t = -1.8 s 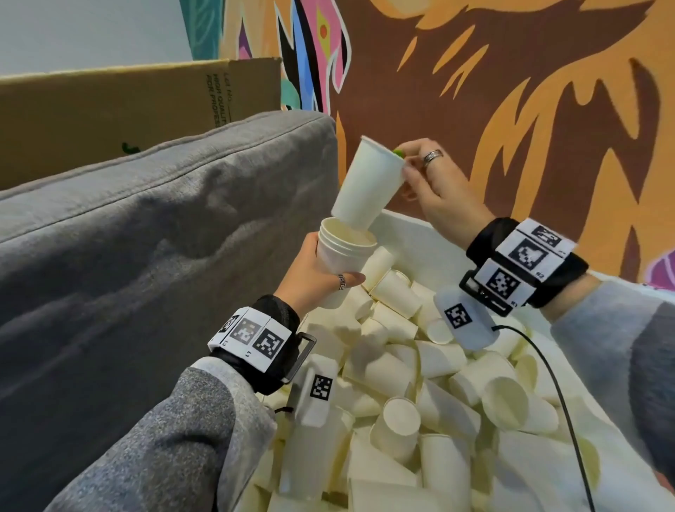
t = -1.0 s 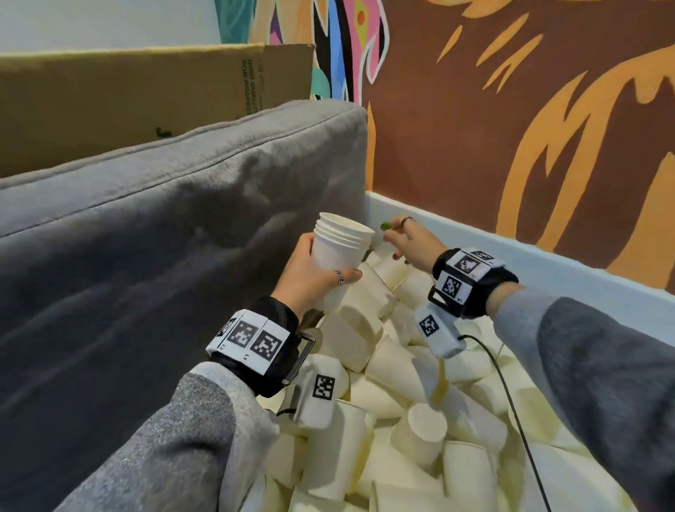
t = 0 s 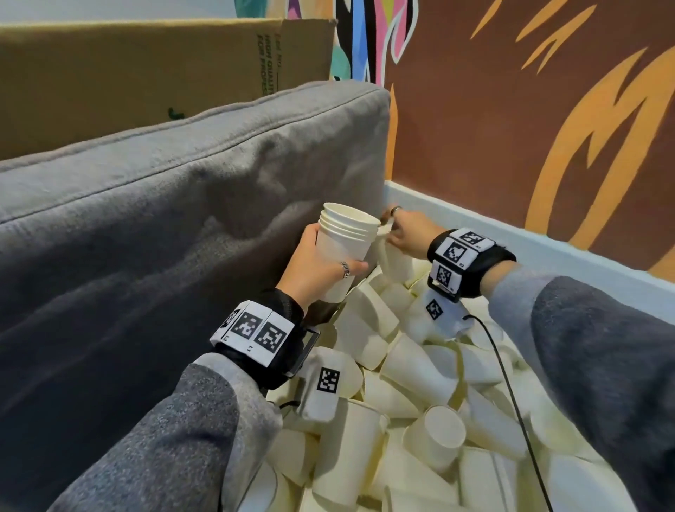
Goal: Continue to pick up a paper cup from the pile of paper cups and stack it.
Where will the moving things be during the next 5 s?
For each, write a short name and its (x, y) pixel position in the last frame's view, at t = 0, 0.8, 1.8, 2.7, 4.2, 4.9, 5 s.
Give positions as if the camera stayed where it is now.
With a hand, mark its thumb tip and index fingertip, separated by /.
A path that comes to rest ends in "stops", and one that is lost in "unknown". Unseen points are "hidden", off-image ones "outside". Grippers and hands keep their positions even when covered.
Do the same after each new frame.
stack of white paper cups: (343, 245) (370, 236) (342, 231) (395, 239) (386, 243) (399, 252) (403, 249)
white paper cup: (392, 253) (379, 194) hidden hidden hidden hidden hidden
white paper cup: hidden hidden hidden hidden (454, 256) (446, 196) (431, 201)
left hand: (366, 261)/(335, 224) (396, 254)/(366, 212) (366, 248)/(338, 207) (417, 264)/(399, 224) (410, 269)/(382, 227) (424, 283)/(397, 232) (425, 283)/(399, 232)
right hand: (388, 233)/(386, 221) (400, 197)/(379, 192) (329, 358)/(334, 346) (567, 145)/(548, 134) (475, 230)/(471, 217) (465, 206)/(471, 185) (441, 225)/(444, 205)

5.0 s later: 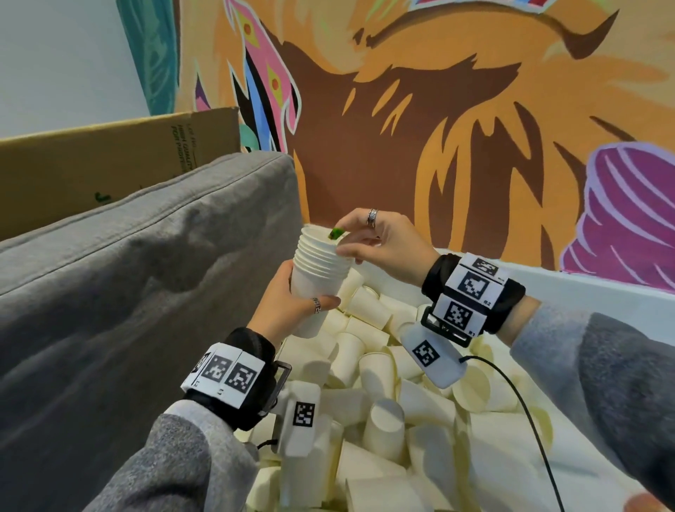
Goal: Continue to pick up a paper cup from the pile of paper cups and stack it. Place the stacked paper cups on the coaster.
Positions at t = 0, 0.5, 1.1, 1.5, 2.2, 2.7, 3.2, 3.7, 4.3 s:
stack of white paper cups: (317, 274) (282, 264) (269, 253) (303, 250) (392, 247) (603, 291) outside outside outside
white paper cup: (308, 359) (308, 359) (303, 330) (363, 187) (402, 196) hidden hidden hidden hidden
left hand: (338, 297)/(313, 262) (305, 279)/(278, 250) (292, 266)/(264, 239) (324, 265)/(298, 237) (413, 273)/(397, 234) (627, 366)/(575, 275) outside outside outside
right hand: (335, 251)/(333, 237) (300, 328)/(300, 320) (304, 306)/(302, 297) (399, 186)/(388, 184) (426, 209)/(400, 198) outside/(672, 169) outside outside outside

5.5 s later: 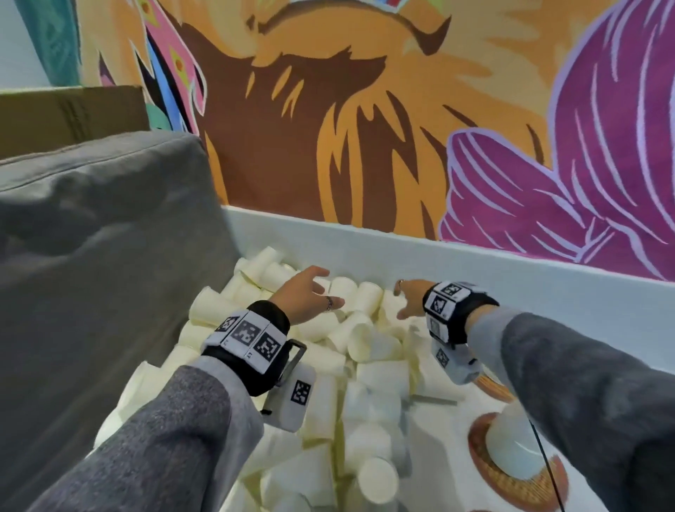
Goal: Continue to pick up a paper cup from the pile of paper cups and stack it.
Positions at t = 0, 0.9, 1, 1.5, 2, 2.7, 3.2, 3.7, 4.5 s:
white paper cup: hidden (422, 330) (411, 311) (349, 273) (329, 275) (304, 282) (287, 266) (212, 255) hidden
white paper cup: (435, 380) (435, 380) (435, 380) (435, 380) (435, 380) (420, 367) (338, 262) (243, 240) hidden
left hand: (344, 299)/(328, 273) (330, 298)/(322, 276) (333, 298)/(323, 275) (346, 311)/(339, 264) (333, 307)/(318, 273) (308, 314)/(296, 282) (288, 295)/(287, 254) (229, 274)/(227, 234) (199, 290)/(193, 267)
right hand: (397, 316)/(400, 291) (416, 325)/(411, 299) (407, 307)/(405, 279) (346, 258)/(352, 242) (407, 350)/(411, 313) (410, 364)/(417, 320) (337, 281)/(335, 227) (247, 253)/(260, 197) (257, 316)/(264, 315)

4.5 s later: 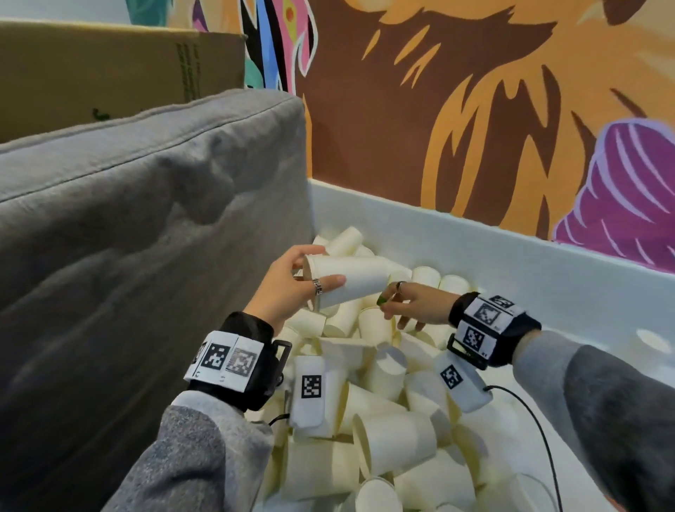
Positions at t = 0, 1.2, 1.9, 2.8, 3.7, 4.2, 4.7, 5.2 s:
stack of white paper cups: (346, 280) (336, 268) (304, 248) (299, 230) (336, 215) (346, 240) (342, 235) (324, 226)
white paper cup: hidden hidden hidden (371, 268) (382, 242) (405, 239) hidden hidden
left hand: (343, 276)/(328, 249) (331, 268)/(306, 246) (301, 258)/(280, 233) (297, 240)/(273, 215) (335, 229)/(315, 205) (340, 247)/(318, 203) (333, 243)/(313, 207) (320, 228)/(295, 203)
right hand: (380, 306)/(381, 305) (436, 221)/(436, 212) (344, 305)/(349, 307) (395, 252)/(399, 242) (388, 231)/(416, 203) (392, 272)/(391, 188) (365, 229)/(368, 173) (389, 270)/(404, 256)

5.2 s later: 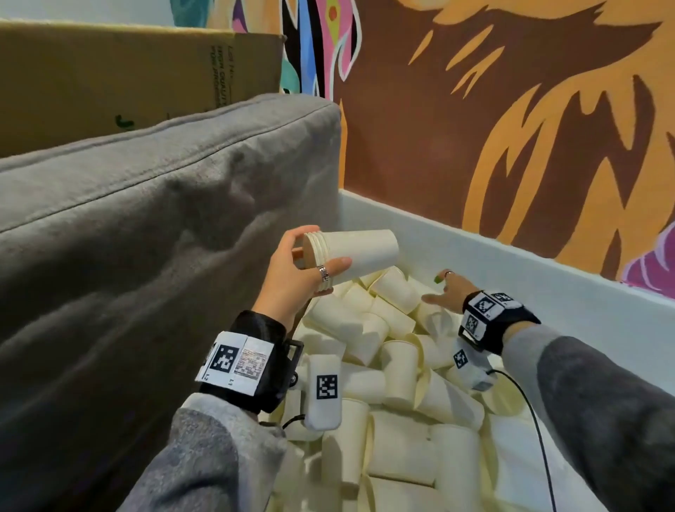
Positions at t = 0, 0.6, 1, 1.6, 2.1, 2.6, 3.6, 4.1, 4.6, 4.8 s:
stack of white paper cups: (351, 254) (359, 266) (353, 263) (339, 255) (356, 253) (348, 260) (336, 257) (356, 260) (340, 255) (341, 259)
white paper cup: hidden hidden (443, 240) (396, 243) hidden hidden hidden hidden hidden hidden
left hand: (346, 258)/(321, 226) (354, 269)/(328, 238) (351, 265)/(324, 233) (352, 247)/(326, 222) (347, 255)/(321, 226) (341, 260)/(314, 234) (335, 254)/(306, 228) (349, 252)/(323, 221) (335, 245)/(304, 218) (338, 249)/(309, 222)
right hand: (421, 298)/(438, 283) (435, 303)/(455, 276) (461, 231)/(474, 209) (421, 230)/(416, 217) (418, 289)/(426, 272) (399, 313)/(410, 266) (406, 274)/(382, 210) (371, 223)/(367, 205) (393, 259)/(398, 245) (390, 262)/(394, 247)

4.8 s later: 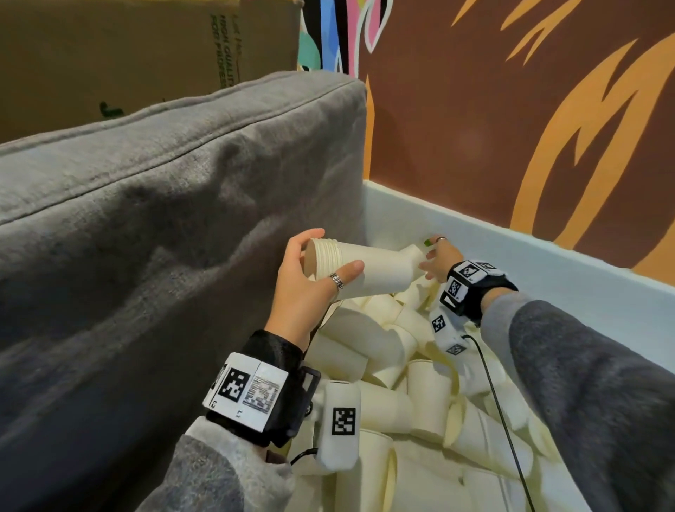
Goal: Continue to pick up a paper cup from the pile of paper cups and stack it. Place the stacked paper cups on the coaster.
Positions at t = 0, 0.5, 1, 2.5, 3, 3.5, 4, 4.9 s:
stack of white paper cups: (361, 270) (362, 275) (375, 253) hidden hidden hidden outside hidden
white paper cup: (412, 260) (411, 256) (506, 204) hidden hidden hidden hidden hidden
left hand: (358, 259)/(324, 225) (358, 266)/(325, 231) (372, 235)/(334, 200) unknown
right hand: (420, 264)/(425, 246) (431, 248)/(430, 234) (556, 191)/(578, 172) unknown

